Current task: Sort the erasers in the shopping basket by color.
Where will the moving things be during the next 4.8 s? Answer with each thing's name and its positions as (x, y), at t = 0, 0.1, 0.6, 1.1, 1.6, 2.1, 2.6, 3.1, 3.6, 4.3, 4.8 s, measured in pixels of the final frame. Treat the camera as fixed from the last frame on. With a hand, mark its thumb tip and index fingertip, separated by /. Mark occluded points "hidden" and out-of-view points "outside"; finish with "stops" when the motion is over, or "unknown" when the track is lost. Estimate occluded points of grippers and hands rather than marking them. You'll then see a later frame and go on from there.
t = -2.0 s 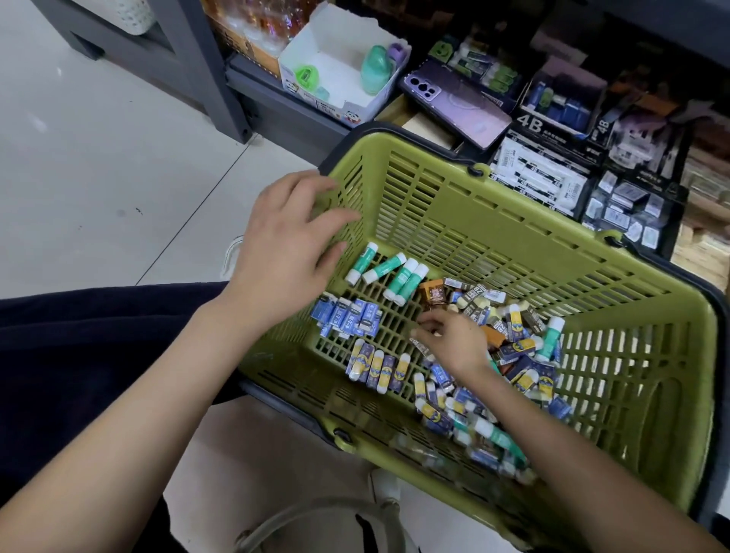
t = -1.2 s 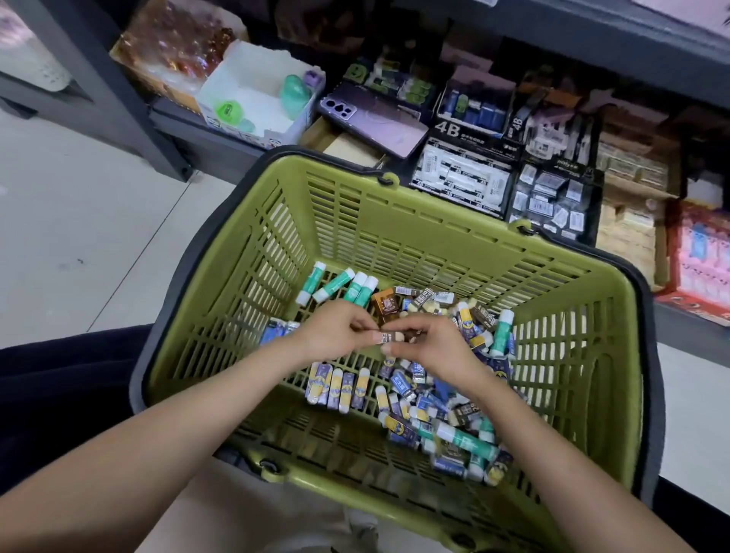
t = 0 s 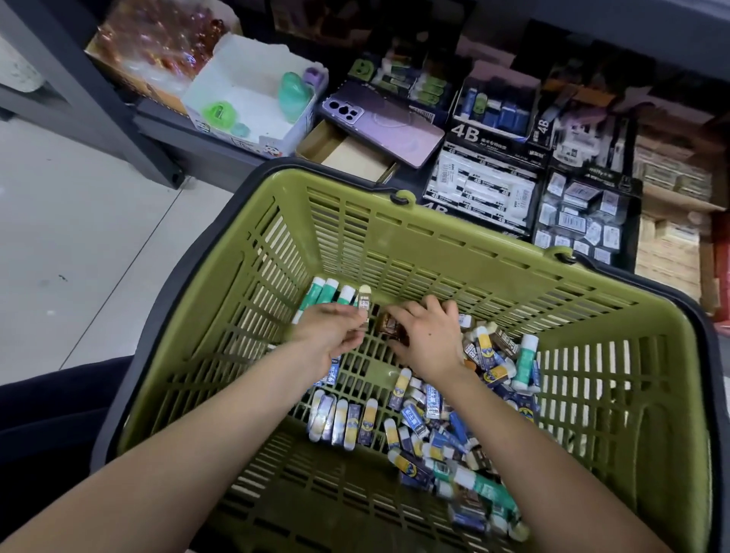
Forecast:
brown-sleeved 2B eraser: (364, 301) (374, 313) (396, 341) (380, 344) (380, 344) (380, 344) (380, 344) (377, 326) (378, 319) (372, 320) (370, 315)
green and white stick: (344, 296) (344, 296) (344, 296) (361, 298) (354, 302) (346, 304) hidden hidden hidden hidden (340, 309)
orange-brown box eraser: (389, 325) (393, 324) (397, 320) (396, 319) (400, 317) (395, 318) (407, 317) (419, 316) (502, 344) (509, 349) (509, 349)
orange-brown box eraser: hidden hidden hidden hidden hidden hidden hidden hidden (406, 358) (419, 343) (506, 350)
left hand: (365, 317)/(362, 314) (372, 326)/(369, 324) (373, 355)/(374, 348) (361, 314)/(370, 295) (355, 308)/(358, 280) (355, 309)/(360, 282) (371, 320)/(378, 297) (373, 319)/(372, 309) (376, 309)/(372, 310) (373, 315)/(369, 310) (394, 359)/(386, 339)
right hand: (389, 344)/(389, 308) (394, 343)/(395, 311) (394, 329)/(394, 298) (398, 347)/(399, 321) (388, 337)/(381, 316) (373, 340)/(382, 333) (386, 342)/(382, 303) (410, 326)/(423, 303) (484, 350)/(510, 330) (401, 346)/(413, 320) (497, 358)/(516, 351)

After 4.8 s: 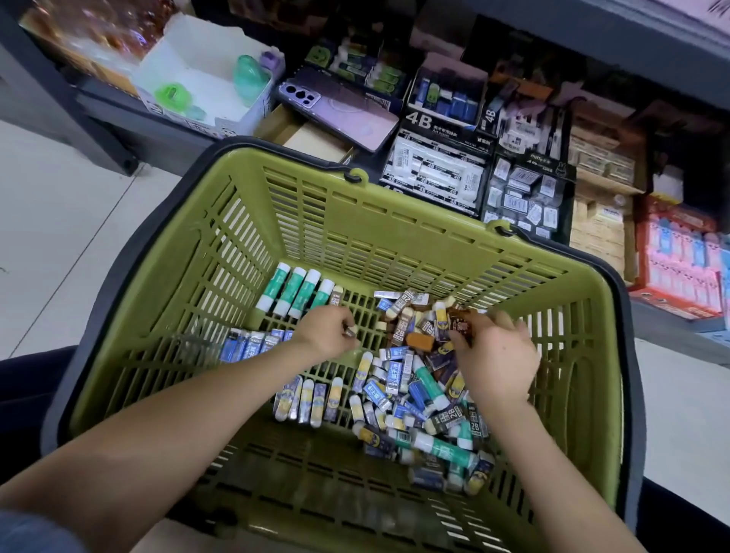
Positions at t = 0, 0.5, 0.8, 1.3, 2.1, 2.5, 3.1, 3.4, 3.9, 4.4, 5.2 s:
brown-sleeved 2B eraser: (350, 332) (342, 324) (325, 290) (307, 277) (335, 313) (340, 312) (336, 299) stops
brown-sleeved 2B eraser: hidden hidden (348, 320) (343, 302) stops
brown-sleeved 2B eraser: (399, 304) (399, 304) (399, 304) (399, 304) (399, 304) (399, 304) (399, 304) (399, 304) (399, 304) (366, 311) (358, 304)
orange-brown box eraser: (461, 324) (485, 346) stops
left hand: (358, 339)/(351, 321) (344, 323)/(339, 317) (328, 295)/(320, 290) (310, 284)/(302, 278) (324, 299)/(329, 287) (325, 306)/(331, 281) (334, 308)/(331, 270) (333, 306)/(335, 271) (331, 307)/(329, 269) (331, 307)/(331, 267) (340, 300)/(336, 271)
right hand: (452, 331)/(468, 324) (379, 334)/(385, 326) (357, 307)/(359, 302) (336, 310)/(351, 287) (341, 306)/(351, 293) (338, 306)/(357, 307) (353, 311)/(353, 307) (345, 311)/(356, 283) (378, 319)/(414, 297) (351, 334)/(379, 301) (392, 316)/(400, 303)

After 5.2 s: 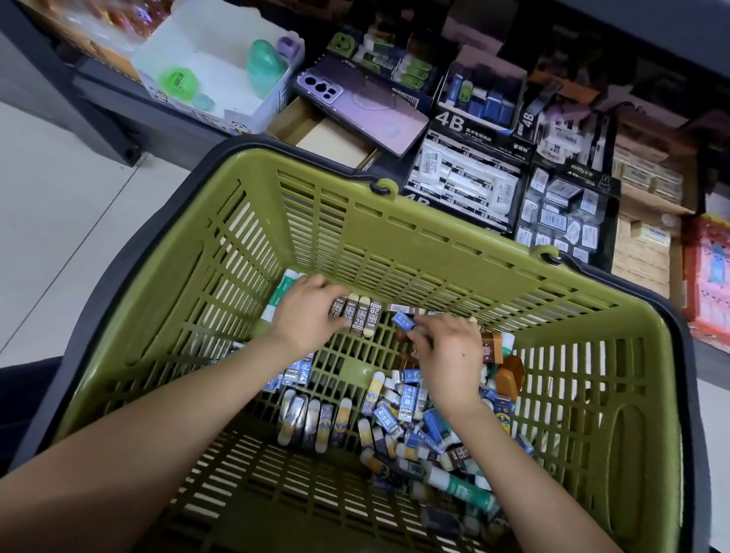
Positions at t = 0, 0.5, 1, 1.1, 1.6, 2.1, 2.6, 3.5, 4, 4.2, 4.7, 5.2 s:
left hand: (352, 314)/(349, 282) (336, 321)/(338, 282) (350, 324)/(354, 278) (348, 326)/(352, 279) (348, 324)/(352, 278) (346, 320)/(347, 277) (342, 323)/(353, 276) (331, 367)/(338, 336) (300, 374)/(308, 350) (286, 360)/(297, 330) (317, 397)/(327, 374) (348, 412)/(355, 389)
right hand: (409, 336)/(419, 322) (371, 304)/(369, 289) (422, 321)/(431, 315) (400, 327)/(408, 313) (396, 335)/(407, 318) (402, 327)/(403, 319) (371, 312)/(377, 309) (355, 403)/(375, 364) (360, 400)/(360, 390) (332, 409)/(331, 403) (368, 456)/(363, 438) (408, 405)/(400, 389)

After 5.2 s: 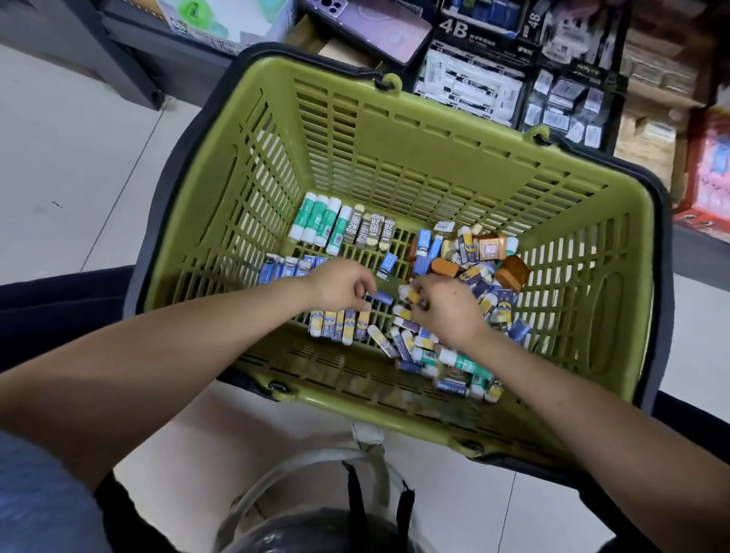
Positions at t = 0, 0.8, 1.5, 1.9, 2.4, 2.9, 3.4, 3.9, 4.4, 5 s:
small blue eraser: (387, 266) (387, 266) (385, 267) (383, 268) (319, 220) (293, 216) (311, 231) (278, 144) (279, 182) (312, 262)
small blue eraser: (381, 298) (381, 298) (387, 285) (383, 281) (333, 236) (314, 232) (324, 254) (305, 258) hidden hidden
navy and yellow eraser: hidden (440, 287) (441, 283) (438, 285) (382, 264) (349, 325) (354, 317) stops
left hand: (369, 307)/(374, 291) (387, 285)/(397, 258) (392, 289)/(394, 235) (397, 289)/(394, 252) (337, 240)/(332, 200) (310, 240)/(299, 193) (328, 263)/(321, 215) (275, 169)/(263, 115) (267, 192)/(271, 166) (244, 189)/(239, 146)
right hand: (420, 300)/(413, 289) (436, 287)/(436, 272) (439, 283)/(438, 265) (436, 283)/(434, 265) (372, 239)/(367, 244) (338, 306)/(352, 301) (309, 243)/(315, 238) (292, 251)/(295, 241) (285, 235)/(291, 233) (310, 261)/(312, 247)

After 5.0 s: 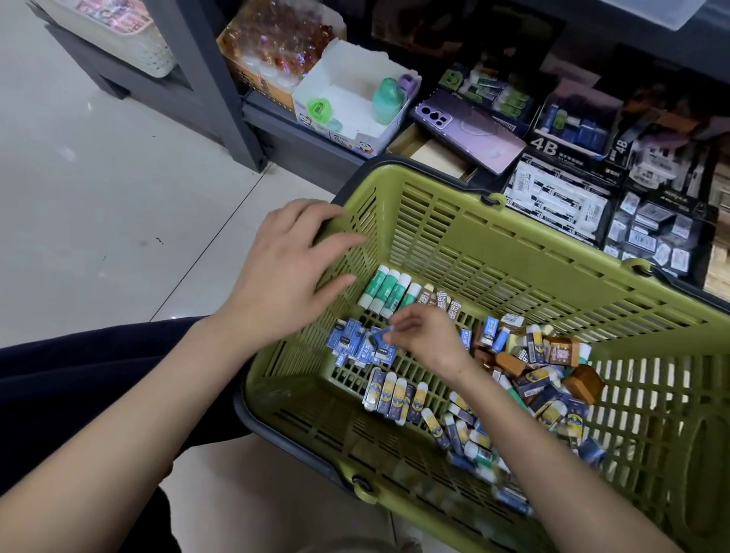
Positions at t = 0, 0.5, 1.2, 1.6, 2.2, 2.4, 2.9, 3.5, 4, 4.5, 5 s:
navy and yellow eraser: hidden hidden hidden hidden hidden (476, 385) (436, 300) (395, 287) (424, 330) (429, 403) (422, 403)
small blue eraser: hidden hidden hidden hidden (504, 403) (507, 390) (451, 343) (393, 349) hidden hidden hidden
left hand: (349, 274)/(353, 237) (340, 277)/(351, 245) (386, 344)/(403, 317) (439, 355)/(449, 337) (456, 398)/(473, 361) (462, 387)/(464, 369) (424, 300)/(431, 286) (392, 288)/(397, 267) (423, 334)/(426, 314) (406, 362)/(410, 348) (431, 368)/(437, 358)
right hand: (383, 338)/(388, 325) (407, 345)/(403, 329) (420, 391)/(429, 402) (479, 406)/(483, 383) (503, 407)/(503, 393) (504, 390)/(505, 382) (451, 345)/(455, 336) (398, 348)/(399, 335) (428, 327)/(427, 319) (430, 391)/(432, 386) (448, 427)/(453, 390)

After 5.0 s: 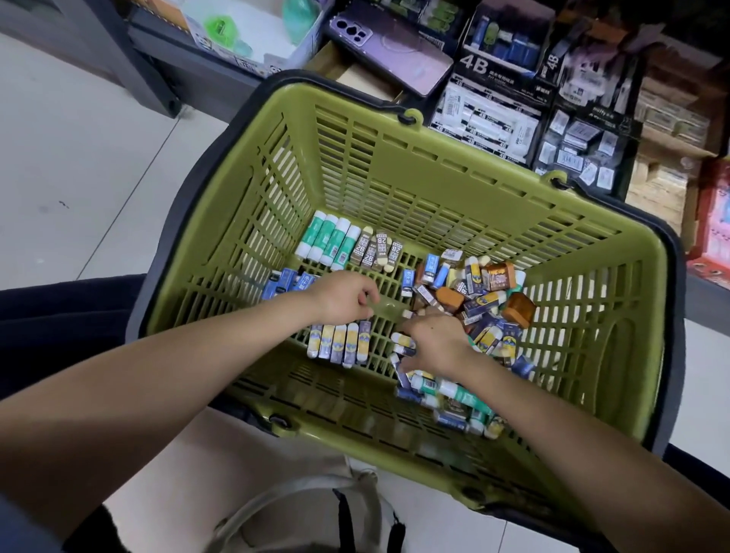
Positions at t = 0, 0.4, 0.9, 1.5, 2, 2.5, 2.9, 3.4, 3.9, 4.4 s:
navy and yellow eraser: (403, 340) (403, 350) (465, 316) (483, 299) (463, 306) (408, 325) (367, 335) (357, 338) stops
small blue eraser: hidden hidden hidden (435, 330) (350, 281) (338, 293) (336, 295) (337, 296) (337, 297) hidden
left hand: (372, 309)/(378, 299) (371, 307)/(375, 298) (400, 328)/(406, 316) (438, 334)/(438, 321) (355, 283)/(360, 267) (343, 290)/(347, 278) (343, 294)/(342, 279) (338, 291)/(353, 279) (343, 289)/(355, 274) (396, 286)/(397, 273)
right hand: (395, 364)/(401, 330) (393, 360)/(398, 335) (458, 316)/(461, 320) (481, 292)/(488, 308) (461, 299)/(469, 315) (404, 321)/(417, 331) (344, 335)/(376, 340) (350, 342)/(366, 331) (399, 334)/(406, 337) (421, 299)/(436, 290)

